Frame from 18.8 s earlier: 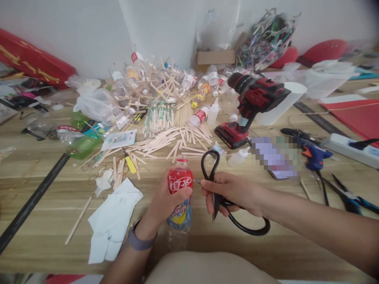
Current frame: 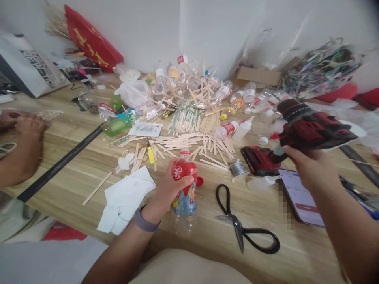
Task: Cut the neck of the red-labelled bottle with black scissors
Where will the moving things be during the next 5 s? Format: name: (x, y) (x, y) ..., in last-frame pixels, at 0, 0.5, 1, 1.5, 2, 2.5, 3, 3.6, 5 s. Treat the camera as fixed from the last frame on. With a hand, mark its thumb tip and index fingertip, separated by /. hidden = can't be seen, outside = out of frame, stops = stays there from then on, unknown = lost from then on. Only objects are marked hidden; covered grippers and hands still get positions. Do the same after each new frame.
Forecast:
red-labelled clear plastic bottle: (185, 194) (188, 187) (181, 176) (180, 169) (187, 177) (188, 169) (188, 172) stops
black scissors: (236, 224) (236, 224) (232, 221) (239, 226) (237, 227) (228, 220) (229, 225) stops
left hand: (194, 176)/(185, 162) (181, 165)/(185, 165) (170, 156)/(185, 161) (170, 153)/(183, 156) (183, 166)/(195, 161) (183, 159)/(197, 167) (176, 158)/(192, 161) (176, 157)/(191, 163) (187, 167)/(193, 166)
right hand: (281, 147)/(286, 143) (242, 222)/(238, 211) (231, 222)/(233, 222) (224, 216)/(225, 220) (217, 216)/(214, 215) (209, 212)/(206, 208) (209, 207)/(205, 204) (207, 202)/(204, 202) (208, 206)/(207, 214)

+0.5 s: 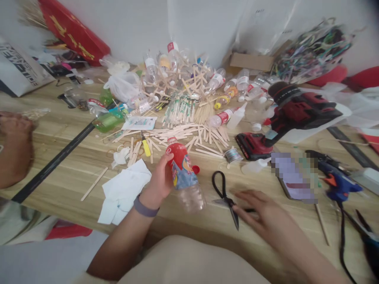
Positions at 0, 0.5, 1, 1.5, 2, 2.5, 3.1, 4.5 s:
red-labelled clear plastic bottle: (184, 174) (177, 165) (175, 158) (183, 164) (183, 158) (184, 161) stops
black scissors: (230, 203) (228, 204) (233, 205) (231, 205) (222, 201) (223, 205) stops
left hand: (176, 154)/(181, 155) (165, 147)/(180, 151) (165, 143)/(178, 146) (177, 153)/(190, 149) (178, 148)/(192, 155) (172, 148)/(187, 150) (171, 147)/(186, 152) (182, 155)/(188, 154)
right hand: (237, 203)/(234, 194) (227, 205)/(229, 204) (219, 198)/(220, 202) (212, 198)/(210, 197) (205, 196)/(202, 192) (205, 191)/(201, 189) (202, 186)/(199, 187) (204, 190)/(203, 198)

